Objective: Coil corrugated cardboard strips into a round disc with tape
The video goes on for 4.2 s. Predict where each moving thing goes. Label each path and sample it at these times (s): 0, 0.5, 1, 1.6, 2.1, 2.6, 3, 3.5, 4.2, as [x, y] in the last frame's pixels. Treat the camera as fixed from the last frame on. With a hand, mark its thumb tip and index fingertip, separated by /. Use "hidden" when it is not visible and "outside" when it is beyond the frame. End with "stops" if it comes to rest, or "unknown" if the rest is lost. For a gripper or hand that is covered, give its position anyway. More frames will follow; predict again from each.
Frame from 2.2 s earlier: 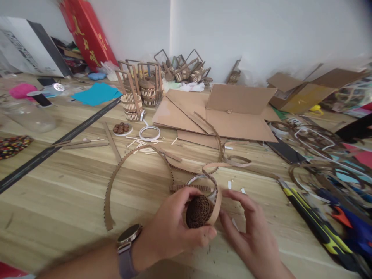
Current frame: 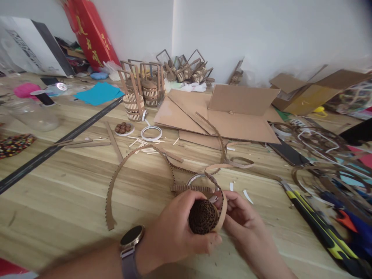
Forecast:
thin roll of white double-sided tape: [203, 188] [204, 187] [204, 188] [204, 189] [203, 188] [201, 190] [202, 190] [199, 191] [199, 195]
left hand: [222, 240]/[208, 206] [220, 239]/[208, 204] [221, 241]/[208, 206] [221, 239]/[208, 204] [219, 237]/[207, 204] [221, 245]/[209, 206] [223, 248]/[210, 207] [217, 242]/[207, 208] [216, 247]/[207, 210]
right hand: [218, 208]/[214, 198] [222, 203]/[216, 195] [218, 210]/[218, 212] [218, 213]/[220, 207] [218, 213]/[213, 212] [223, 212]/[217, 213] [221, 213]/[218, 212] [221, 213]/[221, 220] [223, 210]/[224, 216]

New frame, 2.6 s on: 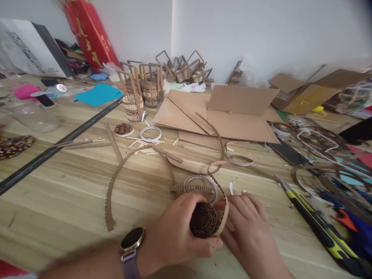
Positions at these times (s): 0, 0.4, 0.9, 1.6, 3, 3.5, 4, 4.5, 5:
coiled corrugated cardboard strip: [203, 220] [205, 222] [202, 218] [201, 222] [212, 232] [206, 220] [206, 216] [202, 208] [206, 215]
thin roll of white double-sided tape: [201, 190] [201, 191] [199, 191] [198, 195] [196, 183] stops
left hand: [221, 245]/[209, 206] [223, 248]/[209, 207] [217, 242]/[207, 208] [216, 247]/[207, 210] [236, 270]/[224, 214] [231, 255]/[213, 206] [220, 235]/[213, 200] [197, 212]/[208, 191] [214, 229]/[213, 197]
right hand: [222, 212]/[216, 213] [221, 213]/[218, 212] [220, 213]/[220, 220] [223, 210]/[223, 216] [218, 205]/[217, 205] [254, 228]/[232, 197] [252, 248]/[227, 189] [220, 225]/[235, 191] [215, 220]/[235, 181]

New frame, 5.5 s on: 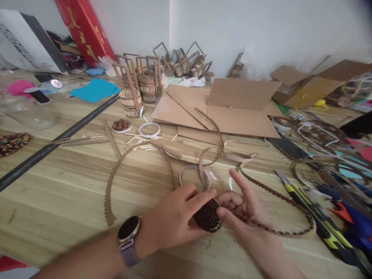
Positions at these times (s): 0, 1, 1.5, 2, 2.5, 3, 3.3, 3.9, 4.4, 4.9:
coiled corrugated cardboard strip: [208, 215] [202, 205] [200, 207] [204, 218] [204, 215] [205, 210] [200, 205] [205, 215] stops
small piece of white tape: hidden hidden hidden hidden hidden hidden hidden [227, 203] [223, 212] [226, 205]
left hand: [211, 234]/[216, 195] [215, 232]/[211, 188] [211, 206]/[213, 193] [210, 219]/[218, 201] [208, 219]/[212, 188] [206, 217]/[212, 192] [201, 212]/[208, 191] [205, 223]/[220, 203] [208, 228]/[217, 203] [207, 229]/[215, 200]
right hand: [220, 203]/[231, 170] [222, 212]/[232, 178] [224, 207]/[232, 176] [219, 206]/[223, 176] [217, 204]/[230, 176] [215, 206]/[233, 179] [220, 206]/[224, 179] [231, 202]/[226, 203] [228, 209]/[229, 208] [230, 203]/[232, 205]

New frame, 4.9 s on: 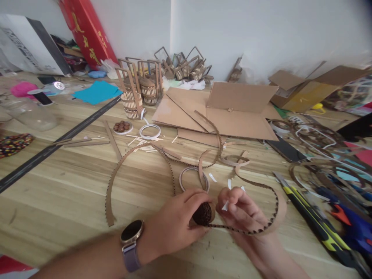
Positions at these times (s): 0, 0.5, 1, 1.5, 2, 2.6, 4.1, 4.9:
small piece of white tape: [225, 206] [220, 212] [218, 212] [219, 212] [216, 208] [216, 209] [215, 210] [216, 214]
left hand: [206, 230]/[214, 202] [210, 234]/[216, 206] [209, 232]/[216, 205] [210, 235]/[215, 204] [212, 236]/[213, 201] [208, 235]/[212, 198] [207, 233]/[216, 204] [210, 233]/[221, 212]
right hand: [229, 204]/[231, 206] [218, 215]/[223, 211] [217, 215]/[221, 211] [218, 214]/[221, 211] [217, 211]/[218, 211] [216, 216]/[215, 206] [214, 216]/[214, 200] [214, 217]/[206, 199]

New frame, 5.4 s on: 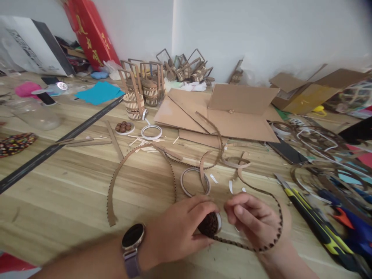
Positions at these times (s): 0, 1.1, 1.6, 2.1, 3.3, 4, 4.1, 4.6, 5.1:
coiled corrugated cardboard strip: [209, 223] [204, 211] stops
small piece of white tape: [219, 222] [211, 206] stops
left hand: [211, 236]/[222, 214] [201, 220]/[215, 200] [201, 221]/[213, 199] stops
right hand: [232, 206]/[223, 206] [214, 212]/[214, 218] [215, 212]/[214, 218] [216, 209]/[214, 216] [217, 213]/[215, 218] [218, 210]/[215, 214] [217, 209]/[214, 212] stops

